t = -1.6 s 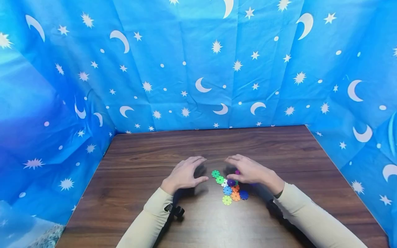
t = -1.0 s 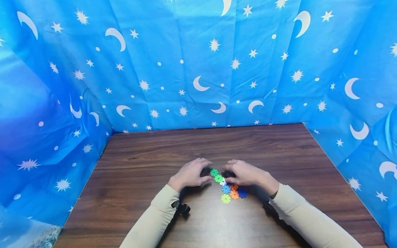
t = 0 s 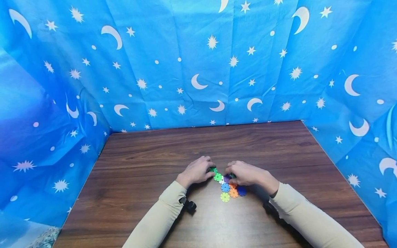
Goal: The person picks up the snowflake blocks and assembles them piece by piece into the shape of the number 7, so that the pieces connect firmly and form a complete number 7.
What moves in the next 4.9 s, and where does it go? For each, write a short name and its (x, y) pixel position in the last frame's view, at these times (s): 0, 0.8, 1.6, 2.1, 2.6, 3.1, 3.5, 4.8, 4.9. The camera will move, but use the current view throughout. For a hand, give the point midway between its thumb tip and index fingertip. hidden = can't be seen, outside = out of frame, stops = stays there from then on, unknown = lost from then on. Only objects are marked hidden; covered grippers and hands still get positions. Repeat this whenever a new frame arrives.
purple snowflake block: (227, 178) (227, 177) (223, 174) (221, 167) (221, 164) (220, 160) stops
left hand: (218, 171) (218, 171) (216, 169) (215, 166) (215, 165) (215, 164) stops
right hand: (229, 179) (228, 177) (225, 171) (223, 165) (224, 162) (224, 158) stops

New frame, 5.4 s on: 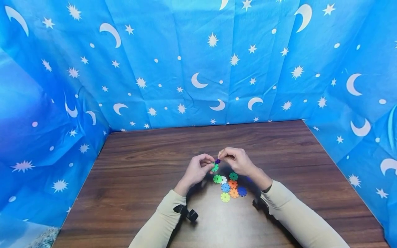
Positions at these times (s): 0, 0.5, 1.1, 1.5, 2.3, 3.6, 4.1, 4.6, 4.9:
green snowflake block: (215, 167) (214, 167) (213, 167) (214, 167) (215, 165) (210, 165) (209, 164) stops
purple snowflake block: (218, 161) (217, 161) (216, 161) (217, 162) (217, 159) (213, 160) (212, 159) stops
left hand: (217, 163) (216, 164) (216, 163) (217, 163) (218, 162) (212, 162) (212, 161) stops
right hand: (223, 159) (222, 159) (222, 159) (222, 159) (223, 157) (218, 158) (216, 163) (216, 170) (217, 174)

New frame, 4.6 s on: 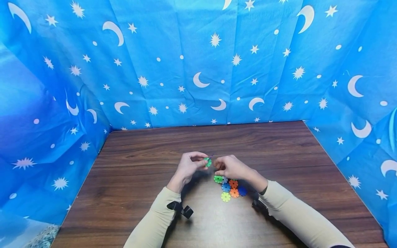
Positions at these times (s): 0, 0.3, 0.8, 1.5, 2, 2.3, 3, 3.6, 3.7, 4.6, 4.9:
lime green snowflake block: (218, 178) (218, 179) (217, 178) (218, 178) (218, 177) (219, 177) (219, 173) (218, 168) (218, 166) (219, 158) (220, 156)
right hand: (217, 170) (217, 174) (218, 177) (220, 179) (220, 178) (221, 176) (220, 170) (219, 165) (219, 163) (222, 155) (222, 153)

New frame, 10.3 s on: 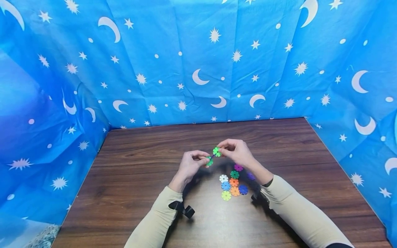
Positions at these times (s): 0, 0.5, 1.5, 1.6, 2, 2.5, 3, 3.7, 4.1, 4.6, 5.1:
right hand: (220, 149) (222, 149) (230, 152) (232, 153) (235, 158) (236, 161) (238, 163) (239, 167) stops

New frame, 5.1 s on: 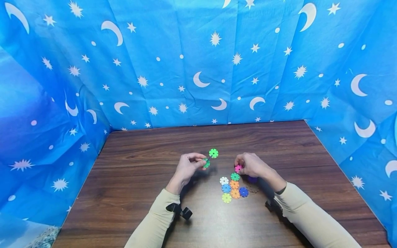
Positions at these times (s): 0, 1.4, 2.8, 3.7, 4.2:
pink snowflake block: (238, 169) (234, 162) (227, 148) (223, 148) (222, 148)
right hand: (240, 169) (236, 161) (230, 146) (227, 146) (226, 146)

